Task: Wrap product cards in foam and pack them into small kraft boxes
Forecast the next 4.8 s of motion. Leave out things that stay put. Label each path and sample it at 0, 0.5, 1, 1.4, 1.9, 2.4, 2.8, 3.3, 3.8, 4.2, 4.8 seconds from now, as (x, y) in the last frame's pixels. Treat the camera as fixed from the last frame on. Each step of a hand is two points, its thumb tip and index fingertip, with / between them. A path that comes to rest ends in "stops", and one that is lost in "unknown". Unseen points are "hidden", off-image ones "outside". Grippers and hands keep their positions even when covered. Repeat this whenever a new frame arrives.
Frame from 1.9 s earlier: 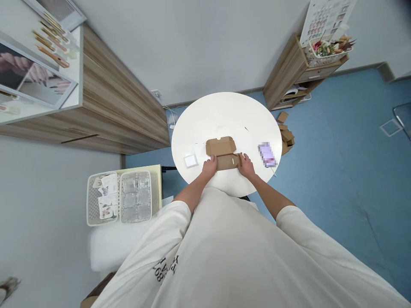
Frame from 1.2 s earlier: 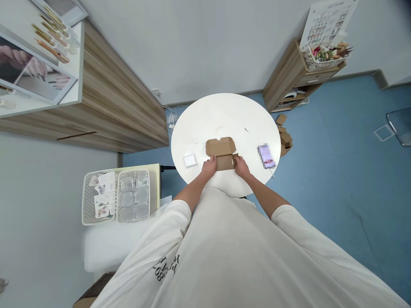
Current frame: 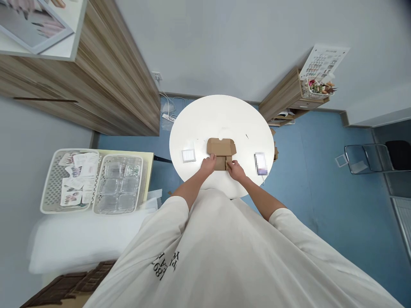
white foam-wrapped packet: (188, 155) (188, 155) (188, 155) (188, 155) (188, 155) (190, 155) (216, 155) (223, 164) stops
left hand: (212, 170)/(217, 156) (212, 170)/(217, 156) (213, 170)/(218, 156) (213, 170)/(218, 156) (188, 157)/(181, 154) (190, 157)/(186, 157) (211, 160)/(211, 157) (220, 162)/(223, 158) (217, 172)/(220, 169) (210, 156)/(210, 151) (221, 156)/(218, 149)
right hand: (230, 169)/(228, 164) (228, 169)/(230, 167) (230, 170)/(227, 160) (229, 169)/(227, 156) (229, 169)/(227, 156) (230, 169)/(227, 156) (230, 169)/(227, 157) (230, 169)/(228, 157) (230, 169)/(228, 157) (234, 161)/(237, 154) (233, 155)/(231, 151)

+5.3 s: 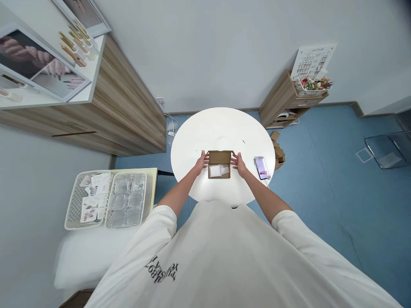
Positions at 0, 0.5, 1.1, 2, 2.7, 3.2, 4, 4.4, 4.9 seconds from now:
small kraft cardboard box: (220, 165) (217, 169) (217, 170) (216, 170) (216, 170) (216, 170) (216, 169) (216, 172) (214, 174)
left hand: (205, 152)/(210, 155) (209, 171)/(210, 167) (207, 183)/(210, 174) (206, 173)/(205, 165) (206, 170)/(208, 165) (204, 171)/(207, 166) (203, 180)/(205, 166) (205, 180)/(205, 167) (205, 187)/(202, 176)
right hand: (240, 153)/(232, 155) (225, 171)/(226, 166) (226, 183)/(226, 173) (227, 172)/(227, 164) (228, 170)/(226, 164) (228, 170)/(226, 163) (222, 178)/(227, 163) (223, 175)/(229, 164) (224, 184)/(227, 177)

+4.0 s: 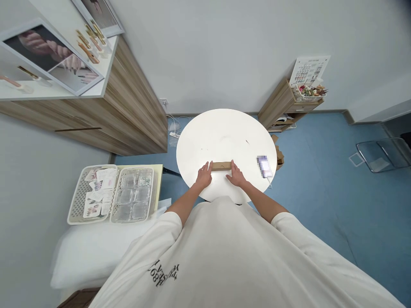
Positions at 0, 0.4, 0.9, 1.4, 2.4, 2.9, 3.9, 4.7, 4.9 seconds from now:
small kraft cardboard box: (222, 166) (222, 169) (220, 171) (221, 171) (278, 161) (277, 170) (276, 184) stops
left hand: (210, 177)/(212, 163) (211, 176)/(211, 164) (210, 184)/(207, 173) (217, 180)/(216, 175) (296, 172)/(295, 165) (294, 170)/(287, 162) (259, 172)/(254, 164) (218, 180)/(217, 172) (211, 184)/(210, 177)
right hand: (228, 175)/(232, 161) (229, 171)/(234, 161) (229, 181)/(232, 174) (229, 180)/(229, 176) (311, 172)/(313, 166) (311, 174)/(309, 170) (275, 172)/(272, 166) (234, 177)/(231, 172) (227, 177)/(223, 172)

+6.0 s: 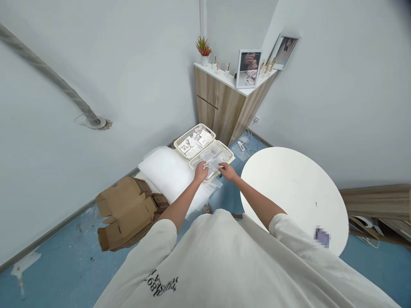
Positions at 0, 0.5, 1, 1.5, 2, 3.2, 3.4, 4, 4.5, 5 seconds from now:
clear hinged plastic case: (209, 165) (207, 160) (210, 161) (248, 172) (282, 204) (284, 213) stops
left hand: (207, 168)/(207, 162) (206, 165)/(204, 159) (210, 166)/(208, 158) (246, 181)/(246, 171) (282, 213)/(281, 205) (284, 222)/(281, 213) (281, 221)/(281, 212) (283, 212)/(282, 209) (283, 210)/(284, 212) (283, 217)/(282, 210)
right hand: (219, 168)/(218, 164) (209, 160)/(208, 156) (212, 161)/(211, 156) (251, 179)/(251, 173) (286, 213)/(285, 207) (287, 225)/(285, 216) (284, 227)/(284, 218) (294, 219)/(289, 216) (292, 218)/(287, 220) (289, 222)/(287, 215)

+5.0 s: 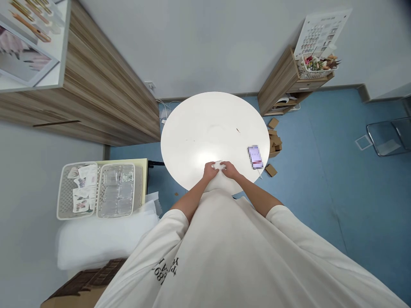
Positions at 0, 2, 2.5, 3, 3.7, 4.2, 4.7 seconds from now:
clear hinged plastic case: (218, 165) (216, 166) (216, 164) (214, 158) stops
left hand: (218, 170)/(215, 164) (215, 172)/(212, 165) (213, 177)/(213, 172) (214, 178)/(211, 169) (173, 192)/(170, 187) (105, 207)/(104, 200) (80, 213)/(80, 205)
right hand: (224, 169)/(221, 164) (223, 164)/(219, 162) (222, 173)/(220, 170) (222, 175)/(220, 166) (199, 177)/(194, 174) (134, 196)/(131, 194) (96, 208)/(92, 208)

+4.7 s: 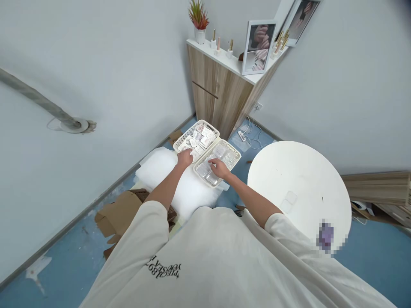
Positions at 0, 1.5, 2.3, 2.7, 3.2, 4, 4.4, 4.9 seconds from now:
card of red press-on nails: hidden (241, 170) (303, 216) (308, 215) (303, 210) stops
left hand: (191, 156)/(192, 151) (233, 169)/(235, 165) (281, 204)/(283, 203) (284, 212)/(285, 207) (286, 212)/(284, 205) (291, 200)/(288, 192) (293, 200)/(292, 194) (283, 206)/(286, 200)
right hand: (212, 166)/(208, 163) (240, 166)/(242, 165) (294, 215)/(294, 214) (297, 216)/(297, 215) (296, 214)/(293, 211) (307, 203)/(299, 201) (312, 202)/(301, 199) (302, 209)/(296, 205)

